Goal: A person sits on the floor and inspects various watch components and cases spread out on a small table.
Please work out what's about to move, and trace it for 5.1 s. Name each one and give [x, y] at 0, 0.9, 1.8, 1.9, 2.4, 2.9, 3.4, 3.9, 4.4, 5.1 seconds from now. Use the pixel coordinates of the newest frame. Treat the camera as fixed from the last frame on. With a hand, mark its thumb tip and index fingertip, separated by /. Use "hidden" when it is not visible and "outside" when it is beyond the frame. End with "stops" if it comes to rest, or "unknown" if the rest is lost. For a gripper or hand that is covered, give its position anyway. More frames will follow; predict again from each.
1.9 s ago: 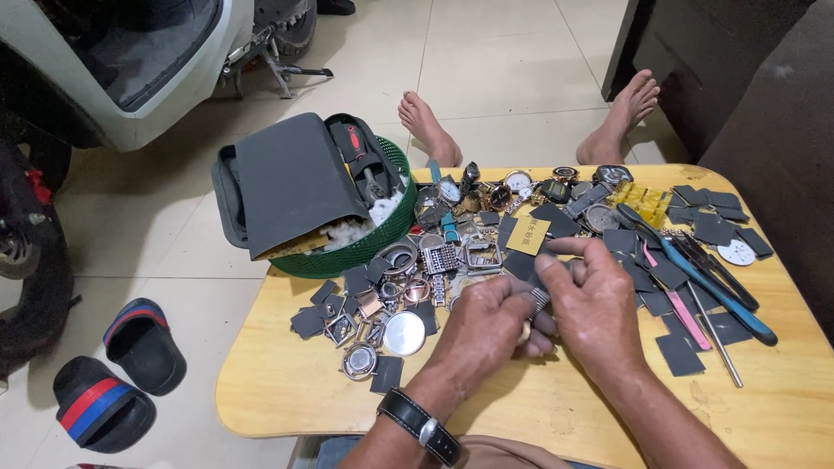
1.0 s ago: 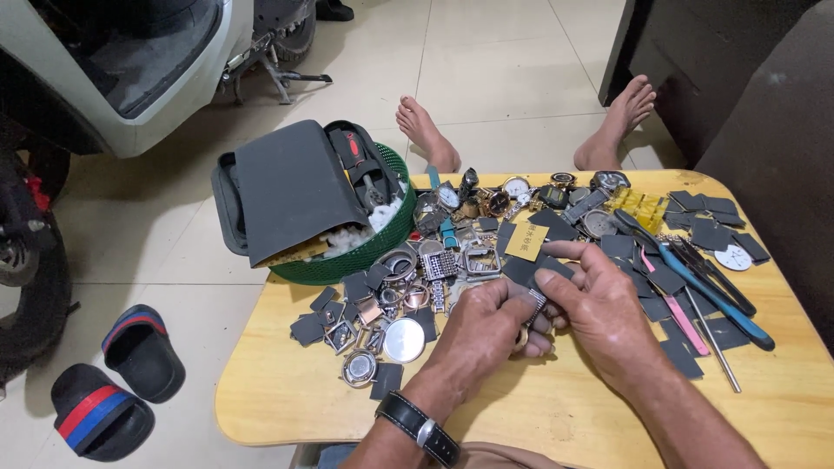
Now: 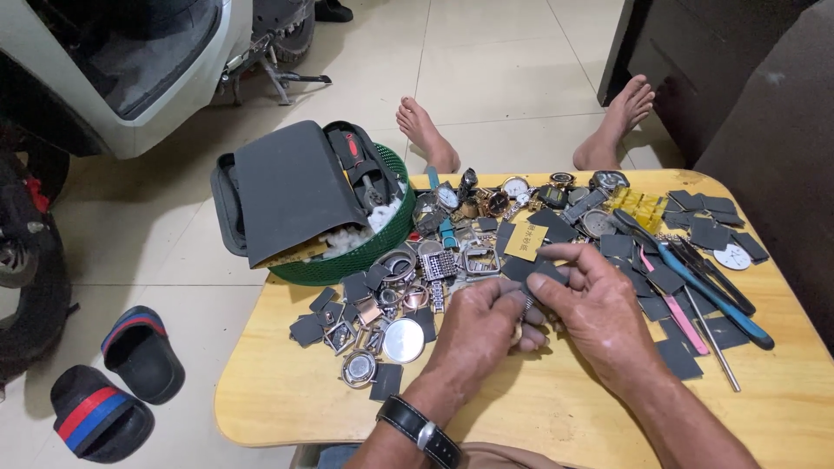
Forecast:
small folded dark sandpaper piece: [537, 279] [538, 279] [531, 287] [530, 290] [529, 291] [526, 281] [526, 283] [524, 292] [524, 275] [532, 276]
right hand: [536, 287]/[542, 253] [542, 274]/[551, 257] [536, 283]/[545, 252] [536, 286]/[545, 257] [534, 288]/[542, 258] [532, 281]/[532, 272] [534, 279]/[540, 257] [529, 289]/[537, 256] [531, 278]/[529, 266] [544, 267]/[552, 248]

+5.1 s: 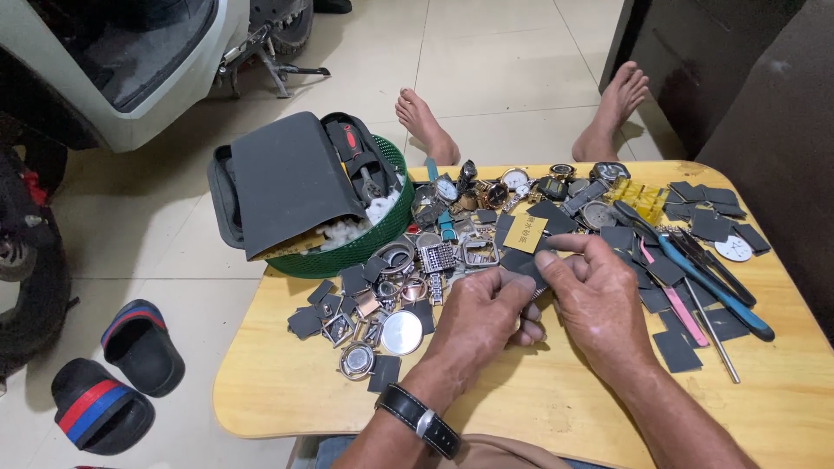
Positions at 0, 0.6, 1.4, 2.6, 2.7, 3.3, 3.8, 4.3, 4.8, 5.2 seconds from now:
metal watch with link band: [525, 306] [543, 302] [518, 315] [518, 311] [524, 306] [522, 299] [517, 310] [536, 307] [536, 298] [543, 298]
small folded dark sandpaper piece: [534, 271] [548, 269] [537, 288] [529, 281] [532, 277] [554, 258] [526, 267] [540, 269] [545, 263] [546, 265]
left hand: [524, 287]/[533, 296] [556, 309]/[552, 314] [527, 291]/[534, 303] [513, 292]/[531, 296] [518, 294]/[533, 297] [516, 284]/[534, 295] [526, 275]/[536, 274] [533, 298]/[542, 306] [537, 304]/[542, 303] [554, 308]/[549, 311]
right hand: [547, 261]/[555, 243] [557, 265]/[557, 244] [546, 282]/[542, 251] [538, 275]/[548, 243] [539, 270]/[552, 246] [556, 261]/[564, 253] [531, 277]/[541, 258] [542, 273]/[551, 242] [551, 265]/[554, 242] [550, 265]/[557, 241]

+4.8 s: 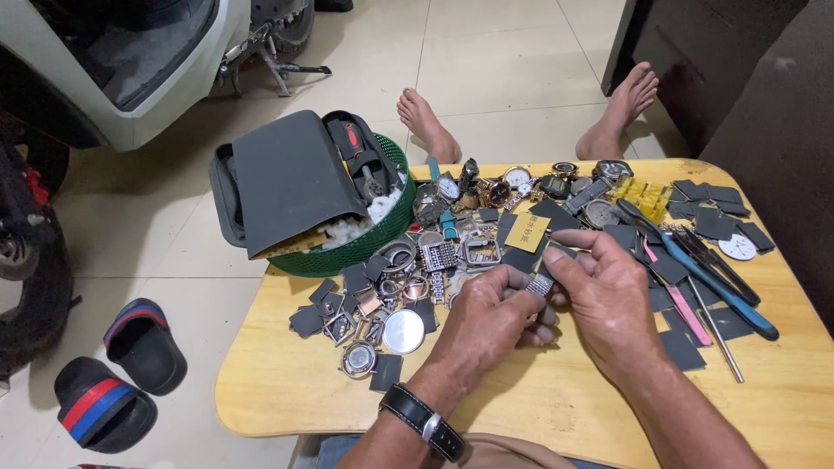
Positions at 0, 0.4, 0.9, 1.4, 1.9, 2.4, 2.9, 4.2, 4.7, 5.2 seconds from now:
metal watch with link band: [537, 294] [545, 295] [541, 291] [519, 305] [521, 308] [531, 299] [526, 307] stops
small folded dark sandpaper piece: [546, 259] [547, 261] [553, 251] [531, 264] [525, 263] [540, 258] [534, 265] stops
left hand: [538, 301]/[543, 299] [555, 304]/[551, 307] [540, 296]/[546, 297] [515, 278]/[531, 286] [527, 271]/[532, 290] [523, 292]/[542, 279] [522, 290]/[540, 281] [529, 299]/[544, 291] stops
right hand: [552, 261]/[555, 238] [552, 261]/[558, 237] [555, 248]/[566, 230] [532, 266]/[530, 238] [535, 268]/[525, 244] [541, 253]/[540, 241] [533, 268]/[542, 238] [534, 261]/[546, 238] [530, 261]/[537, 242] [535, 260]/[545, 243]

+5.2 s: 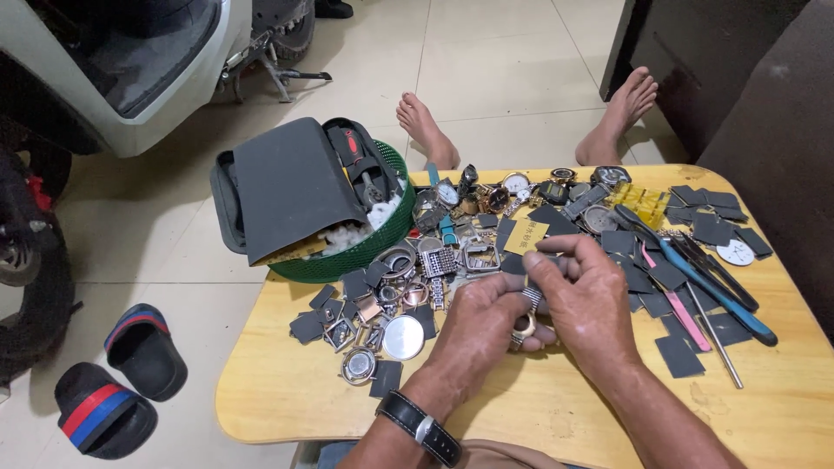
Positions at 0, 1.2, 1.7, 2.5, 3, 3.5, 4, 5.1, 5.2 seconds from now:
left hand: [526, 302]/[543, 298] [519, 295]/[535, 293] [520, 293]/[540, 282] [530, 299]/[542, 293] [525, 298]/[540, 284] [524, 300]/[539, 281] [523, 296]/[535, 279] [534, 299]/[544, 300] [534, 310]/[549, 300]
right hand: [531, 265]/[542, 248] [521, 268]/[519, 261] [527, 268]/[530, 243] [526, 270]/[538, 253] [533, 266]/[534, 249] [532, 269]/[531, 257] [528, 272]/[542, 241] [528, 265]/[539, 250] [532, 260]/[541, 254]

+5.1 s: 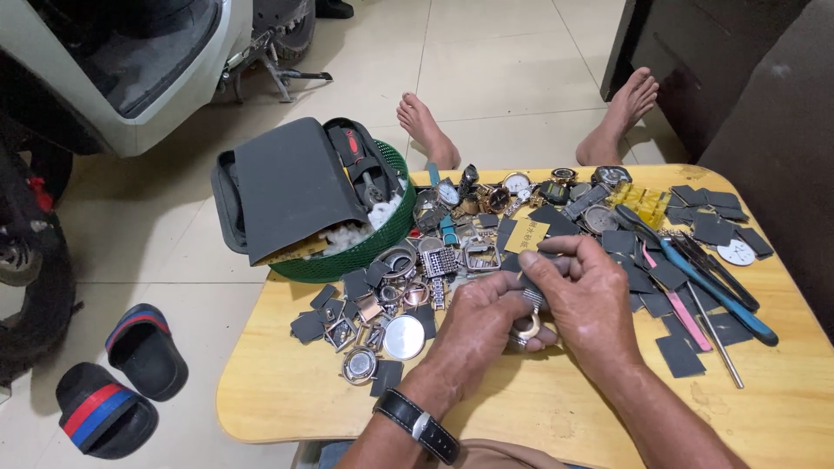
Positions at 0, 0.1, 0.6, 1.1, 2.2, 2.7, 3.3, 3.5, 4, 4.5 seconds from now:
left hand: [535, 298]/[545, 299] [535, 308]/[550, 298] [538, 310]/[545, 293] [533, 303]/[536, 289] [539, 307]/[543, 295] [543, 316]/[550, 297] [536, 309]/[543, 285] [535, 305]/[542, 284] stops
right hand: [529, 263]/[540, 249] [532, 259]/[542, 252] [535, 263]/[548, 245] [527, 280]/[522, 258] [529, 273]/[529, 248] [534, 269]/[541, 250] [540, 267]/[546, 245] [536, 278]/[536, 249] [528, 277]/[517, 254] [543, 258]/[559, 239]

